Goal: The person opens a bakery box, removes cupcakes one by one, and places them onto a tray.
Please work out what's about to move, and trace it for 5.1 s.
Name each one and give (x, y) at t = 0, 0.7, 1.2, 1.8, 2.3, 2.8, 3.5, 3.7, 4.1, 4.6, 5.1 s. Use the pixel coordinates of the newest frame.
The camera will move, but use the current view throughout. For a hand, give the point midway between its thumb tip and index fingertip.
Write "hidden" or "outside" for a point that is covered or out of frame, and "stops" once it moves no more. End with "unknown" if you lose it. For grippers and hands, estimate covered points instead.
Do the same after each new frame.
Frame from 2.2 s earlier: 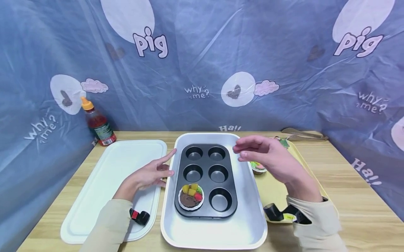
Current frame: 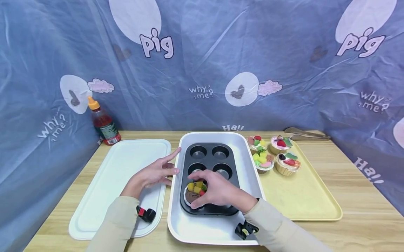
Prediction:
chocolate cupcake with fruit topping: (196, 195) (197, 194) (197, 194) (197, 192) (198, 192) (207, 180) (212, 177) (218, 174) (229, 169) (258, 166) (274, 169)
right hand: (192, 194) (192, 198) (194, 200) (194, 197) (194, 196) (201, 184) (209, 178) (215, 176) (228, 169) (256, 164) (273, 166)

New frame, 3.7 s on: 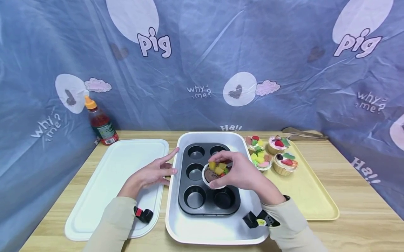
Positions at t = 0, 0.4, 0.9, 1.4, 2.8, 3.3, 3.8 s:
chocolate cupcake with fruit topping: (216, 174) (227, 169) (256, 166) (272, 169) (273, 183) stops
right hand: (213, 176) (226, 169) (254, 164) (271, 166) (271, 182) (271, 182) (273, 171)

